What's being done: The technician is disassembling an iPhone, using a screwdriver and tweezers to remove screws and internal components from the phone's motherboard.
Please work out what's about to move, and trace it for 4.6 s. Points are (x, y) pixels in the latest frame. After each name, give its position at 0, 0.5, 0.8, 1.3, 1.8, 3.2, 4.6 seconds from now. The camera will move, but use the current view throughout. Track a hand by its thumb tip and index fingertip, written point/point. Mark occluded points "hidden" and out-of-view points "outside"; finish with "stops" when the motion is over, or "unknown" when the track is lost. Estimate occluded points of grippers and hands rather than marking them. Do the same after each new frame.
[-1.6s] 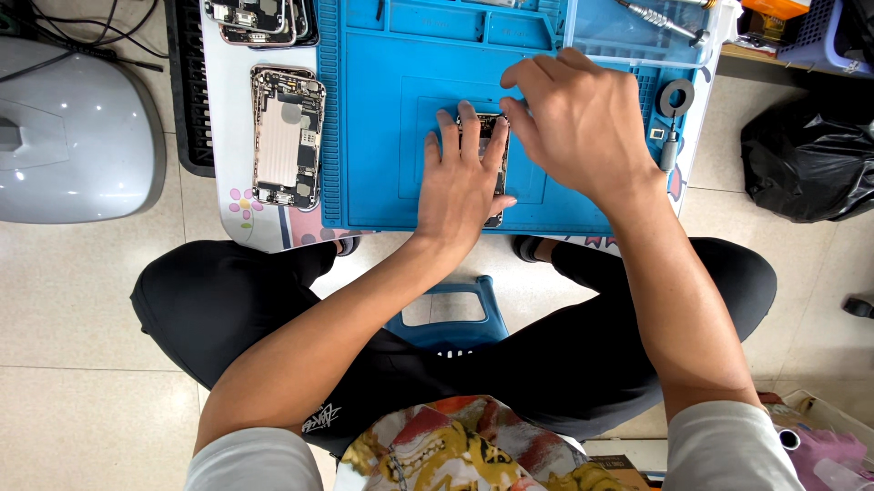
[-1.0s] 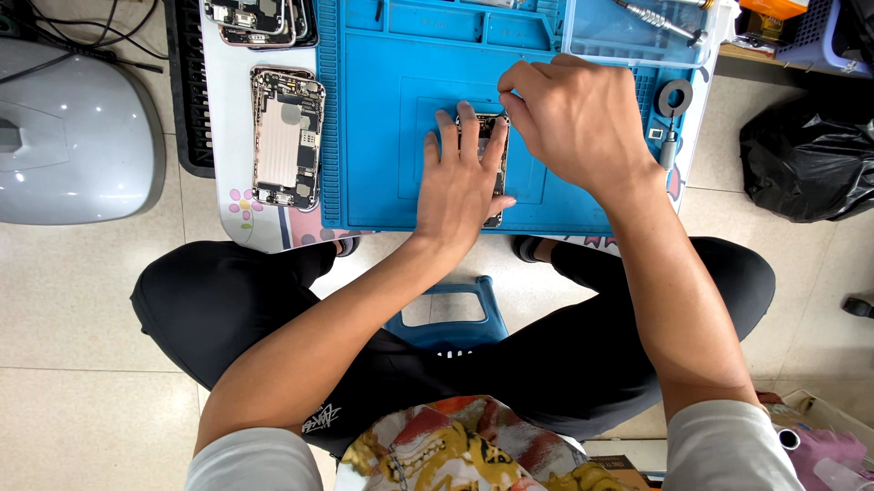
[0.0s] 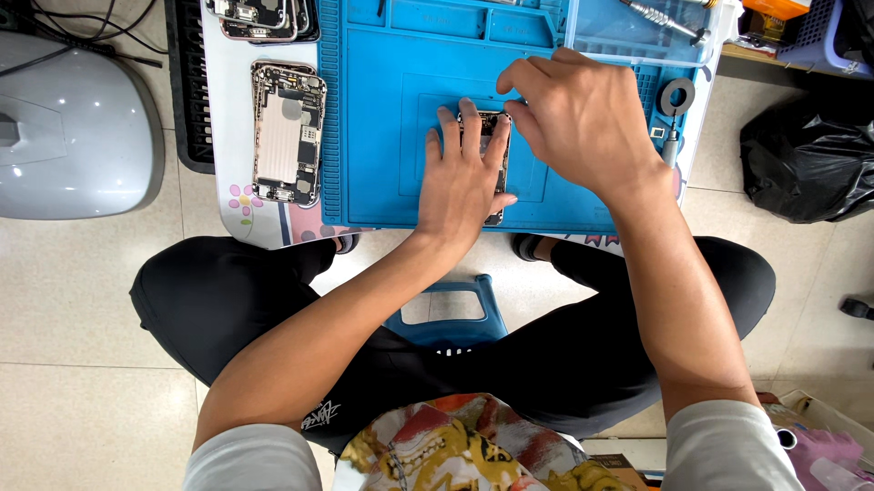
right hand: (510, 99)/(510, 87) (511, 87)/(525, 95) (510, 90)/(519, 97) (509, 95)/(511, 79) (512, 94)/(513, 85) (513, 99)/(514, 93) (491, 111)/(530, 127)

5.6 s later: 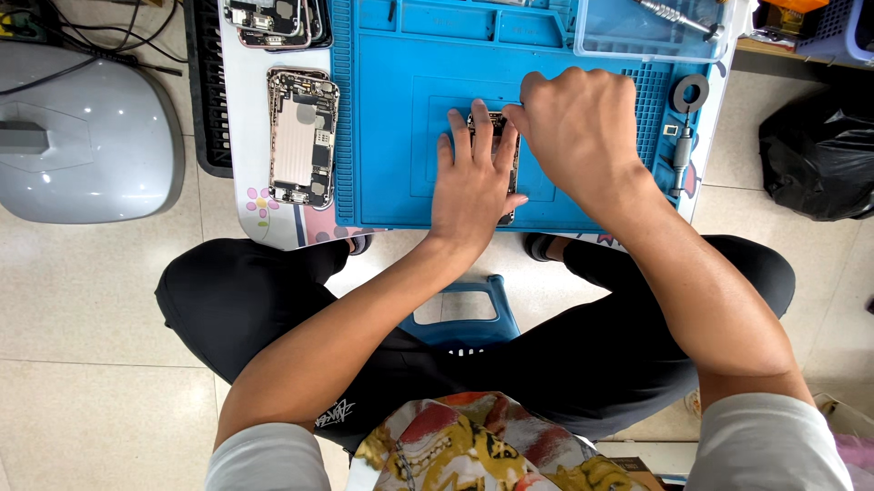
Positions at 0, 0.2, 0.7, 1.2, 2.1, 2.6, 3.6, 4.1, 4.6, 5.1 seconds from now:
blue precision screwdriver: hidden hidden hidden hidden (656, 118) (618, 97) (608, 93) (595, 88) (588, 88) (626, 92)
left hand: (525, 201)/(507, 116) (525, 200)/(511, 120) (526, 201)/(511, 116) (524, 199)/(511, 120) (527, 201)/(515, 119) (530, 201)/(516, 114) (528, 202)/(512, 112) (528, 203)/(512, 113) (529, 202)/(507, 109) (535, 104)/(530, 82)
right hand: (508, 107)/(550, 116) (517, 105)/(541, 109) (516, 104)/(540, 100) (516, 93)/(550, 110) (646, 101)/(646, 114) (621, 80)/(592, 82) (608, 81)/(582, 80) (582, 79)/(576, 64) (572, 80)/(569, 63) (637, 79)/(594, 84)

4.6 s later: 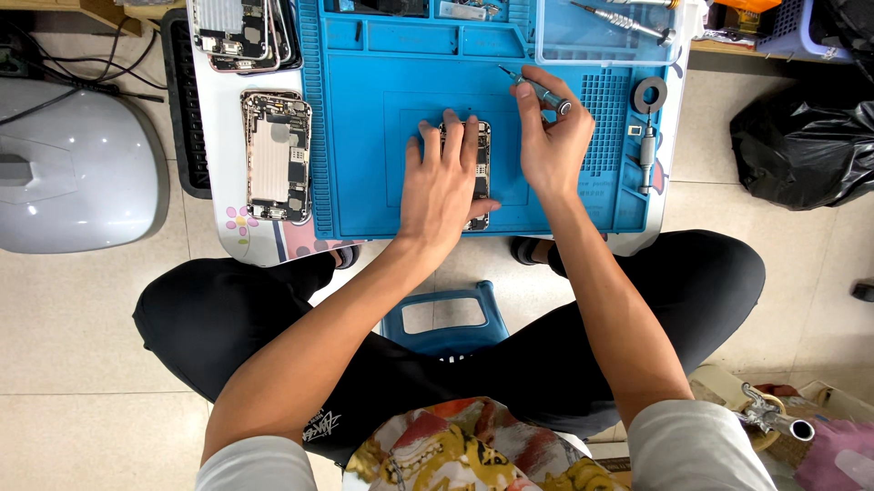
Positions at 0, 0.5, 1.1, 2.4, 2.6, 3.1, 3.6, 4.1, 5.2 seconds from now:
blue precision screwdriver: (541, 93) (573, 94) (586, 127) (616, 149) (615, 146) (612, 141) (610, 134) (576, 101) (532, 111)
left hand: (499, 205)/(469, 116) (487, 110)/(483, 89) (521, 134)/(521, 116) (527, 152)/(528, 151) (526, 152)/(528, 151) (526, 149)/(528, 151) (533, 161)/(527, 146) (478, 147)/(478, 128) (481, 123)/(476, 127)
right hand: (524, 86)/(523, 70) (580, 82)/(544, 89) (555, 123)/(557, 119) (579, 145)/(577, 145) (576, 144)/(573, 144) (574, 143)/(569, 143) (577, 135)/(571, 133) (549, 99)/(537, 107) (501, 114)/(506, 129)

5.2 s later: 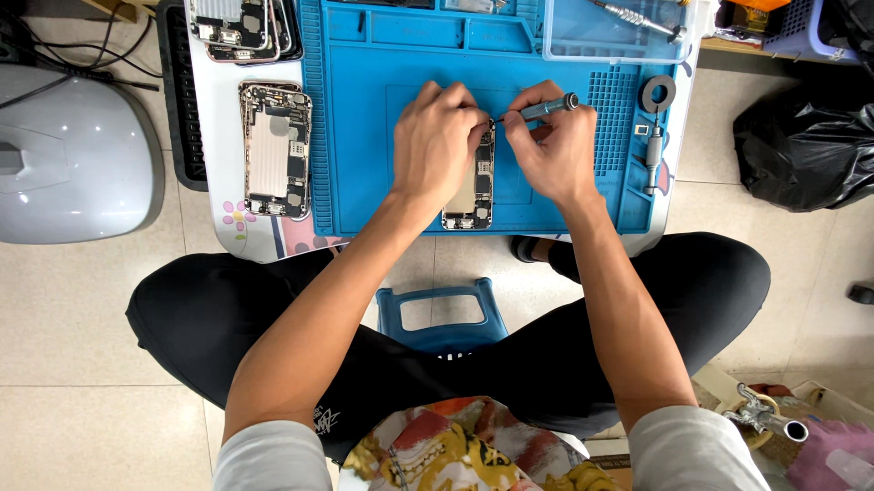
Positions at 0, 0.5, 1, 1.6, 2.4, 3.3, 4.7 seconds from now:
blue precision screwdriver: (541, 110) (538, 112) (533, 114) (524, 106) hidden hidden (510, 115)
left hand: (488, 121)/(483, 125) (488, 122)/(485, 122) (487, 122)/(486, 120) (486, 122)/(481, 124) (475, 150)/(471, 140) (489, 175)/(478, 121) (489, 174)/(479, 121)
right hand: (510, 113)/(514, 129) (507, 115)/(512, 128) (505, 117)/(507, 116) (498, 119)/(522, 74) (511, 105)/(498, 96) (495, 107)/(500, 90) (502, 120)/(513, 106)

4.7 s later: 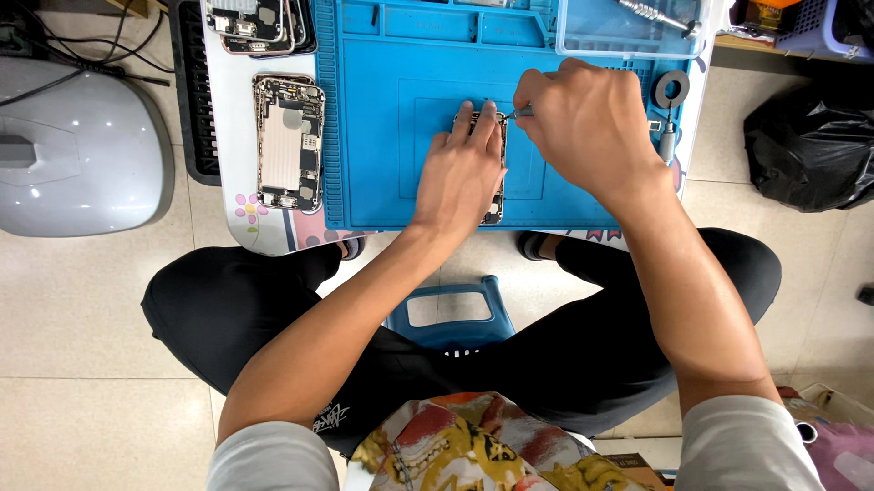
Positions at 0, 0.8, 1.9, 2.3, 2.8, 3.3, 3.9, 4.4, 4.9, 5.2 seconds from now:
blue precision screwdriver: (527, 110) hidden hidden (547, 101) (605, 100) (618, 124) (622, 117) (623, 109) (618, 107) (615, 110)
left hand: (504, 170)/(495, 117) (503, 171)/(494, 116) (504, 172)/(495, 119) (503, 173)/(497, 118) (508, 178)/(497, 117) (509, 178)/(500, 114) (511, 184)/(500, 118) (514, 192)/(509, 119) (480, 180)/(479, 101) (477, 194)/(486, 124)
right hand: (519, 115)/(530, 102) (508, 116)/(551, 120) (510, 103)/(537, 109) (521, 100)/(535, 98) (581, 90)/(587, 91) (595, 114)/(597, 110) (599, 106)/(603, 102) (605, 99)/(610, 92) (604, 101)/(608, 96) (600, 101)/(602, 99)

